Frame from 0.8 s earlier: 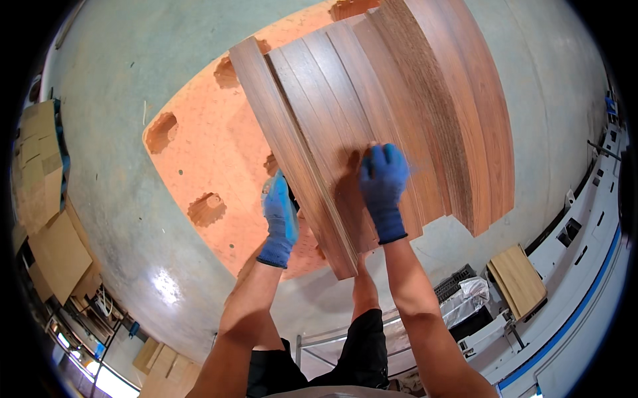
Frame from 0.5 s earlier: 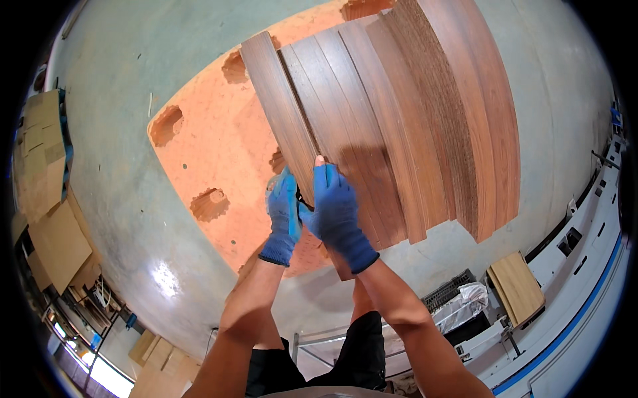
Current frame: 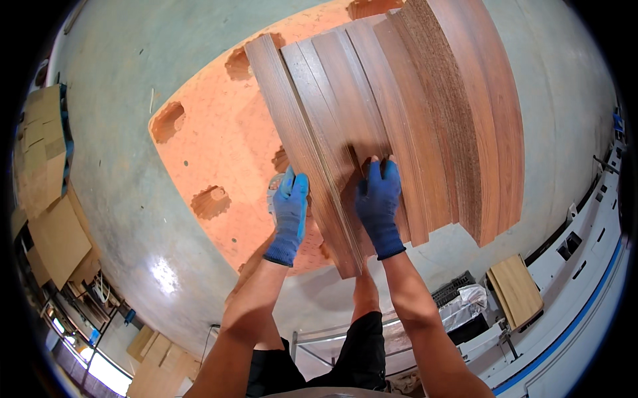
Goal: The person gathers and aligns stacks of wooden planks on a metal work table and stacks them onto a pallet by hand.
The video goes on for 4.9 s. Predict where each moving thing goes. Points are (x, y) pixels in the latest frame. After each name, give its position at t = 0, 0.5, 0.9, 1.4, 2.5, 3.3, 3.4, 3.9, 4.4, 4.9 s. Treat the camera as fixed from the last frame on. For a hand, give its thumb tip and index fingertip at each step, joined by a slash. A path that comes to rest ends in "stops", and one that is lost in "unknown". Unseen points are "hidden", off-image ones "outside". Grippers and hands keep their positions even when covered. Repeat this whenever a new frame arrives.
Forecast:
brown wood-grain plank: (302, 149) (301, 145) (332, 141) (354, 141) (358, 143) hidden hidden hidden hidden hidden
brown wood-grain plank: hidden hidden (298, 148) (298, 148) (304, 148) (356, 136) (367, 139) (372, 150) (353, 144) (354, 139)
brown wood-grain plank: hidden hidden hidden hidden hidden (303, 145) (307, 145) (321, 143) (372, 133) (372, 133)
left hand: (301, 176)/(297, 166) (298, 176)/(300, 170) (303, 175)/(302, 167) (302, 175)/(304, 173) (306, 174)/(305, 161) (312, 170)/(306, 157) (314, 170)/(306, 157) (329, 164)/(314, 163) (328, 158)/(330, 151) (316, 162)/(297, 149)
right hand: (361, 180)/(374, 156) (315, 210)/(322, 184) (337, 200)/(346, 175) (364, 193)/(370, 168) (316, 208)/(323, 178) (354, 210)/(367, 192) (363, 211)/(376, 194) (374, 225)/(385, 208) (364, 225)/(373, 206) (331, 210)/(337, 190)

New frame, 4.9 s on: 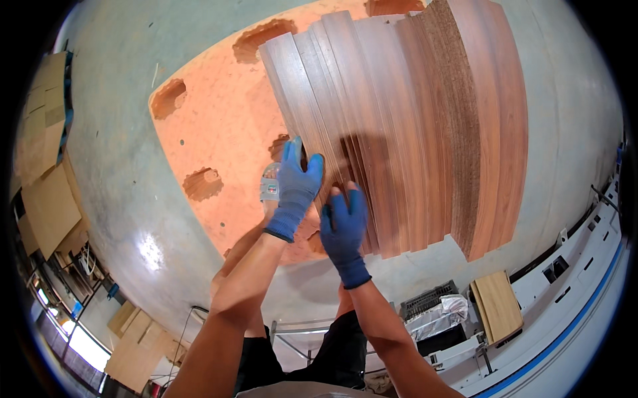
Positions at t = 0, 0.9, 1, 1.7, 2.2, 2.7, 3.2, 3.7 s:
brown wood-grain plank: (313, 141) (359, 134) (347, 136) (354, 134) hidden hidden hidden hidden
brown wood-grain plank: hidden (325, 136) (320, 136) (322, 140) (355, 141) (368, 145) (361, 144) (309, 159)
brown wood-grain plank: hidden (302, 137) (302, 137) (298, 139) (299, 140) (305, 145) (301, 150) (261, 167)
left hand: (315, 155)/(297, 139) (326, 153)/(320, 148) (324, 153)/(322, 151) (298, 152)/(290, 136) (307, 152)/(293, 138) (308, 155)/(295, 139) (297, 164)/(285, 149) (264, 187)/(258, 171)
right hand: (325, 206)/(333, 187) (356, 198)/(378, 175) (345, 207)/(363, 185) (322, 204)/(338, 184) (353, 199)/(368, 183) (366, 198)/(383, 183) (359, 201)/(375, 187) (280, 226)/(288, 209)

